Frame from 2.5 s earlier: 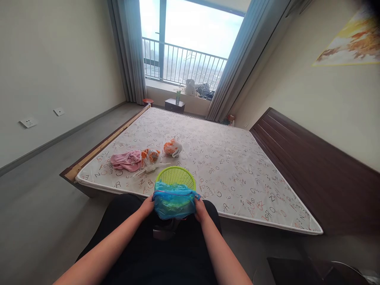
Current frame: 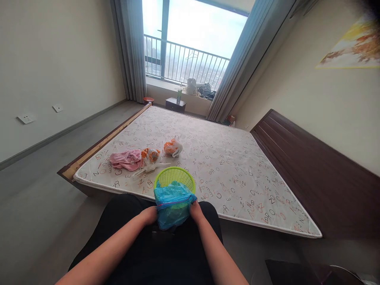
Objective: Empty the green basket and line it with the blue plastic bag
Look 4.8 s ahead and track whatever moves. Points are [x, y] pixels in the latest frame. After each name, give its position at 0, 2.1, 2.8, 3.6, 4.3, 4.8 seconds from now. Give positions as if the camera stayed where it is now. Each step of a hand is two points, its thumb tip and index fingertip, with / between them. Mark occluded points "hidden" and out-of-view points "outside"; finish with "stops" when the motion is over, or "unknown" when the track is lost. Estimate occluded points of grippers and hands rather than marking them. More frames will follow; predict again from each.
blue plastic bag: [174, 205] [172, 199] [171, 197] [174, 202] [171, 201] [168, 205]
right hand: [186, 201]/[186, 197] [188, 198]/[187, 196] [198, 197]/[196, 195] [196, 195]/[197, 194] [193, 195]/[190, 194] [179, 209]/[178, 203]

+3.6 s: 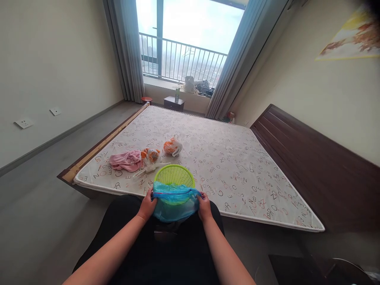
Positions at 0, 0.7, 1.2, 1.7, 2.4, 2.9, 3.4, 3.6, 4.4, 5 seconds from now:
left hand: [157, 196]/[156, 188] [152, 192]/[154, 193] [156, 194]/[159, 195] [152, 192]/[153, 191] [155, 191]/[158, 190] [156, 190]/[159, 190] [163, 196]/[163, 191] [164, 198]/[164, 193] [152, 192]/[157, 190] [151, 190]/[156, 189]
right hand: [198, 194]/[198, 193] [194, 194]/[191, 193] [180, 209]/[180, 203] [186, 199]/[185, 198] [194, 193]/[192, 193] [192, 194]/[190, 192] [188, 195]/[188, 193] [192, 192]/[189, 193] [198, 192]/[195, 194] [200, 191]/[197, 193]

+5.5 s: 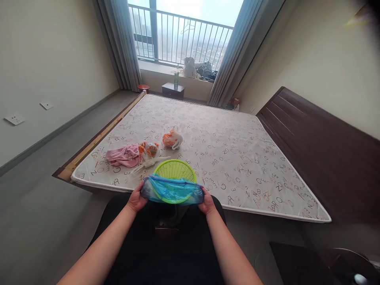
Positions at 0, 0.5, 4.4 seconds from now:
blue plastic bag: [172, 191] [171, 188] [168, 210]
green plastic basket: [175, 180] [175, 180] [170, 211]
left hand: [146, 182]/[150, 179] [149, 179]/[148, 176] [163, 200]/[165, 189]
right hand: [200, 186]/[198, 186] [197, 181]/[197, 177] [188, 196]/[187, 194]

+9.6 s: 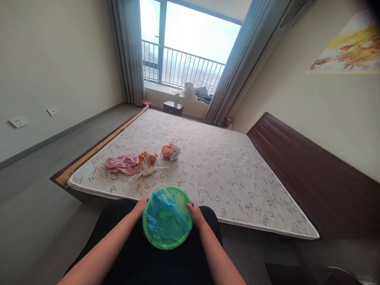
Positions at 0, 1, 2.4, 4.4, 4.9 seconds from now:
blue plastic bag: [166, 217] [177, 200] [174, 191] stops
green plastic basket: [167, 219] [181, 202] [177, 194] stops
right hand: [186, 203]/[185, 201] [198, 199]/[196, 197] [193, 198]/[192, 196] [191, 201]/[191, 198] [191, 201]/[191, 198]

